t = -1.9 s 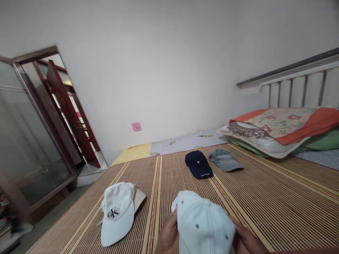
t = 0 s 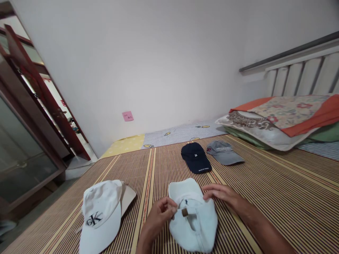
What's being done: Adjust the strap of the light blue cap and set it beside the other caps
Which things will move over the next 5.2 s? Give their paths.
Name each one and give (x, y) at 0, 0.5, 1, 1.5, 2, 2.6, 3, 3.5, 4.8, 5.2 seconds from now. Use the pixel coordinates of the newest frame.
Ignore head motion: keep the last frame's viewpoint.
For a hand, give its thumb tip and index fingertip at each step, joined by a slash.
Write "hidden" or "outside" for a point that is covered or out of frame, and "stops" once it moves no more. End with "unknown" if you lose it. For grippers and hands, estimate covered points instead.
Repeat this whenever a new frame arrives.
left hand: (177, 207)/(176, 209) (183, 224)/(186, 215) (181, 207)/(179, 210) (180, 204)/(179, 208) (179, 203)/(180, 208) (177, 200)/(180, 207) (177, 200)/(178, 206) (179, 201)/(178, 206) (180, 203)/(179, 211) (180, 204)/(180, 213)
right hand: (210, 192)/(202, 191) (198, 220)/(189, 212) (198, 208)/(193, 200) (197, 200)/(190, 191) (193, 193)/(187, 193) (191, 195)/(192, 201) (189, 201)/(190, 209) (188, 203)/(190, 213) (188, 210)/(194, 217) (191, 210)/(195, 215)

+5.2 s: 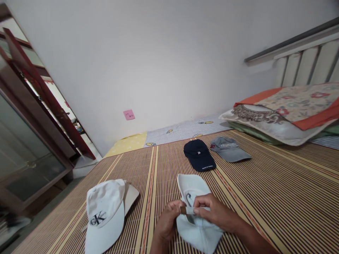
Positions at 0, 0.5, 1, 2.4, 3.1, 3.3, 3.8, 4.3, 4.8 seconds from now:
left hand: (182, 205)/(183, 214) (183, 203)/(182, 213) (183, 206)/(183, 198) (183, 207)/(183, 211) (182, 205)/(179, 204) (183, 206)/(180, 206) (186, 211)/(183, 206) (184, 209)/(184, 209) (184, 211)/(185, 215)
right hand: (194, 211)/(199, 216) (191, 212)/(198, 216) (190, 201)/(196, 209) (192, 211)/(196, 217) (188, 208)/(194, 214) (189, 205)/(193, 213) (186, 204)/(193, 214) (189, 209)/(191, 214) (194, 210)/(198, 216)

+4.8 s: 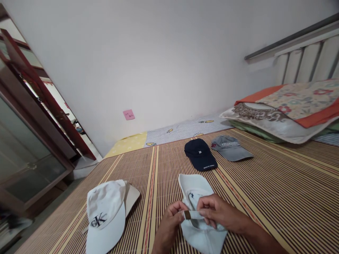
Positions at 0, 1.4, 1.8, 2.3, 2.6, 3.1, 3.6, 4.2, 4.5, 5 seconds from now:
left hand: (186, 212)/(187, 215) (191, 215)/(189, 224) (194, 217)/(192, 224) (192, 220)/(189, 221) (186, 208)/(190, 221) (188, 226)/(190, 220) (196, 225)/(193, 222) (195, 220)/(193, 221) (193, 218)/(193, 221) (192, 222)/(191, 213)
right hand: (196, 211)/(201, 217) (193, 218)/(196, 222) (193, 221)/(189, 213) (203, 219)/(199, 218) (197, 220)/(197, 223) (195, 221)/(196, 221) (194, 217)/(197, 221) (194, 215)/(198, 220) (193, 212)/(201, 219) (200, 215)/(198, 213)

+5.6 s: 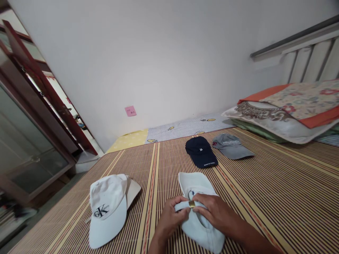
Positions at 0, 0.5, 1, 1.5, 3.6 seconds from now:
light blue baseball cap: (200, 213) (199, 212) (199, 213) (201, 211) outside
left hand: (191, 210)/(190, 207) (188, 203)/(188, 203) (187, 203)/(187, 206) (182, 199)/(178, 209) (165, 248)/(178, 246)
right hand: (194, 207)/(193, 208) (192, 205)/(191, 203) (192, 209)/(190, 207) (214, 204)/(217, 211) (239, 223)/(213, 209)

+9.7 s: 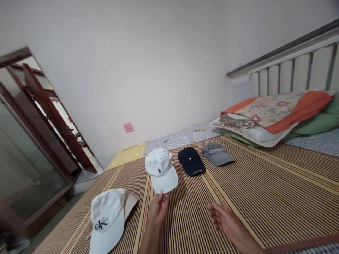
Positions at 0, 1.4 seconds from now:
left hand: (163, 192)/(160, 186) (159, 176)/(161, 176)

